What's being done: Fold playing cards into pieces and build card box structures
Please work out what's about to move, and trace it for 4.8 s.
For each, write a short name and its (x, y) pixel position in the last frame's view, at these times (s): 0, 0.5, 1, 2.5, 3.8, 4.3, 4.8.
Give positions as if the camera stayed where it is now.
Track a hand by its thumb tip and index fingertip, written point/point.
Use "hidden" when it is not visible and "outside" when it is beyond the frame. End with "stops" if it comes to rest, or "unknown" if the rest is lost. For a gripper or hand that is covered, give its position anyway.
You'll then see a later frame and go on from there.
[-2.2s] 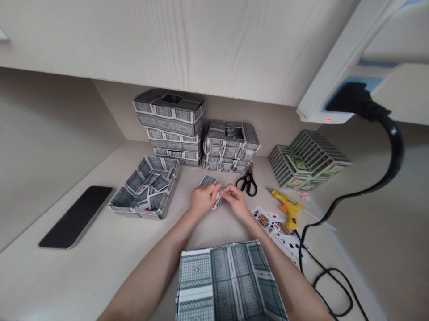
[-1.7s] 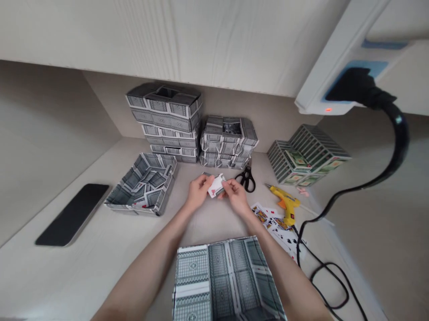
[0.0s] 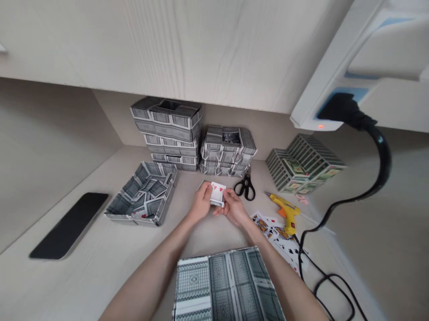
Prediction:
right hand: (224, 192)/(224, 194) (224, 192)/(225, 192) (223, 192)/(225, 192) (223, 193)/(224, 192) (227, 189)/(216, 195) (222, 193)/(214, 198) (220, 197)/(214, 199)

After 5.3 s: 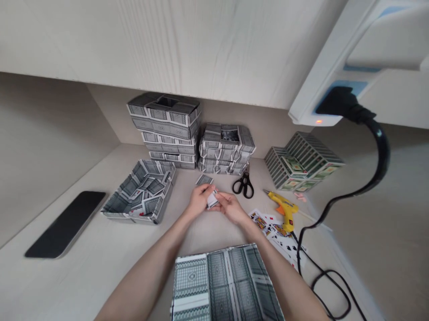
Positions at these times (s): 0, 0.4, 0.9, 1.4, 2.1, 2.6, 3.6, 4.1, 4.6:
folded grey-backed card piece with red hearts inside: (212, 199) (213, 198) (214, 197) (211, 196) (217, 190) stops
left hand: (215, 187)/(217, 192) (214, 185)/(215, 192) (216, 190)/(214, 195) (211, 187)/(208, 196) (215, 189)/(216, 187) (217, 192)/(217, 193) (214, 188)/(213, 190) (214, 189)/(212, 181) (212, 187)/(215, 183)
right hand: (216, 196)/(211, 199) (217, 194)/(211, 198) (216, 193)/(211, 199) (214, 195)/(209, 201) (224, 189)/(219, 191) stops

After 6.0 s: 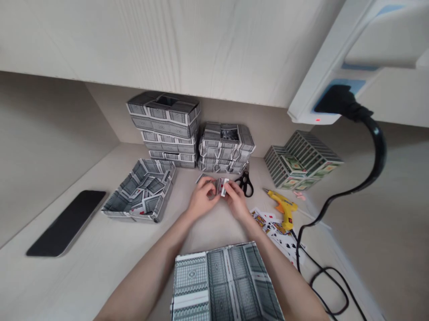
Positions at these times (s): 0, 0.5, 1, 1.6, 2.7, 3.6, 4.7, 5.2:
left hand: (218, 196)/(215, 197) (216, 200)/(215, 200) (217, 200)/(216, 200) (227, 203)/(223, 197) (219, 196)/(215, 179) (212, 197)/(218, 181) (214, 196)/(220, 183) (225, 204)/(226, 187)
right hand: (226, 186)/(225, 181) (224, 188)/(221, 183) (220, 190)/(219, 185) (224, 190)/(223, 185) (227, 189)/(227, 179) (222, 190)/(225, 189) (220, 195)/(219, 191) (226, 188)/(222, 189)

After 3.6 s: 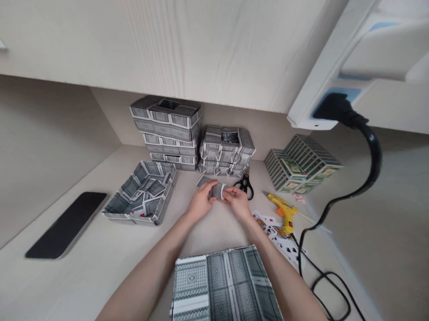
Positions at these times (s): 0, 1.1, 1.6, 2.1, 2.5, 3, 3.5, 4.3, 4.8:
folded grey-backed card piece with red hearts inside: (218, 191) (220, 192) (222, 197) (219, 199) (220, 206) (222, 204) (212, 208) (222, 215) hidden
folded grey-backed card piece: (203, 181) (203, 181) (203, 181) (203, 181) (207, 185) (208, 199) (203, 206) (210, 212) (211, 214)
black-suit face playing card: (260, 222) (260, 222) (260, 222) (260, 222) (260, 222) (260, 222) (260, 222) (234, 216) (233, 211)
left hand: (212, 199)/(219, 183) (214, 198)/(221, 186) (225, 206)/(226, 189) (223, 202)/(223, 189) (214, 195)/(216, 188) (213, 208)/(216, 199) (209, 214)/(208, 194) (211, 218)/(215, 200) (209, 221)/(215, 203)
right hand: (222, 192)/(226, 192) (221, 197)/(220, 193) (226, 190)/(222, 191) (226, 191)/(223, 197) (224, 195)/(221, 199) (227, 195)/(225, 199) (232, 211)/(230, 204) (230, 225)/(233, 204) (228, 220)/(233, 200)

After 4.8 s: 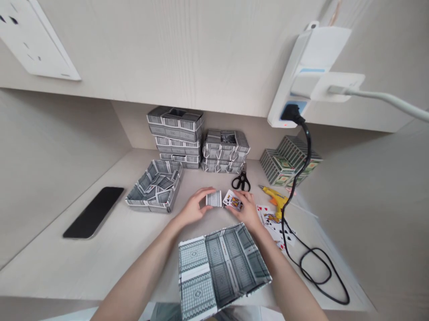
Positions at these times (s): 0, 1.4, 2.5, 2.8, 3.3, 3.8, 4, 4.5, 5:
folded grey-backed card piece with red hearts inside: hidden hidden hidden (230, 204) (230, 197) (231, 195) (231, 196) (232, 197) (232, 201)
folded grey-backed card piece: (214, 199) (215, 205) (217, 204) (210, 194) (204, 191) (204, 189) (206, 192) (206, 195) (210, 200)
black-suit face playing card: (233, 201) (229, 207) (229, 206) (222, 194) (216, 189) (216, 188) (218, 191) (220, 195) (221, 200)
left hand: (212, 206)/(217, 192) (212, 211)/(221, 197) (215, 211)/(222, 197) (207, 203)/(212, 189) (203, 199)/(204, 183) (202, 198)/(203, 181) (205, 200)/(205, 183) (205, 203)/(209, 187) (207, 207)/(215, 200)
right hand: (228, 208)/(232, 191) (228, 215)/(225, 198) (225, 215)/(225, 197) (224, 213)/(234, 188) (231, 206)/(240, 185) (232, 205)/(241, 185) (232, 205)/(241, 185) (234, 205)/(239, 187) (235, 209)/(230, 203)

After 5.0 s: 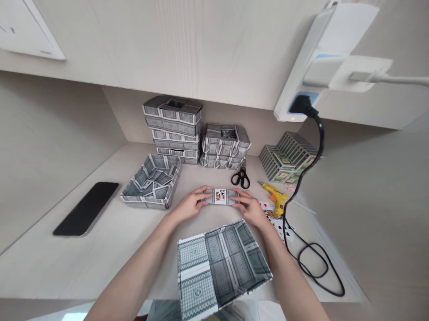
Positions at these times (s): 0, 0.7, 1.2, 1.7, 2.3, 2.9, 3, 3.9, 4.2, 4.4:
folded grey-backed card piece with red hearts inside: (231, 197) (227, 199) (224, 199) (226, 200) (227, 201) (225, 187) (223, 188) (222, 192) (218, 186) (215, 185)
folded grey-backed card piece: (209, 196) (210, 199) (212, 199) (213, 200) (212, 199) (208, 187) (206, 186) (207, 187) (204, 184) (201, 183)
red hearts number playing card: (265, 205) (265, 205) (265, 205) (265, 205) (265, 205) (260, 206) (261, 205) (249, 209) (245, 184) (235, 185)
left hand: (206, 203)/(214, 196) (207, 206)/(217, 202) (208, 205)/(217, 202) (209, 205)/(218, 199) (206, 187)/(211, 190) (207, 189)/(204, 179) (206, 189)/(202, 178) (204, 186)/(201, 186) (200, 186)/(197, 184) (198, 185)/(195, 184)
right hand: (234, 205)/(230, 198) (227, 207)/(223, 203) (225, 207)/(221, 204) (226, 207)/(222, 198) (232, 194)/(230, 197) (256, 198)/(262, 194) (255, 206)/(264, 198) (247, 197)/(252, 201) (253, 183)/(257, 185) (242, 189)/(244, 186)

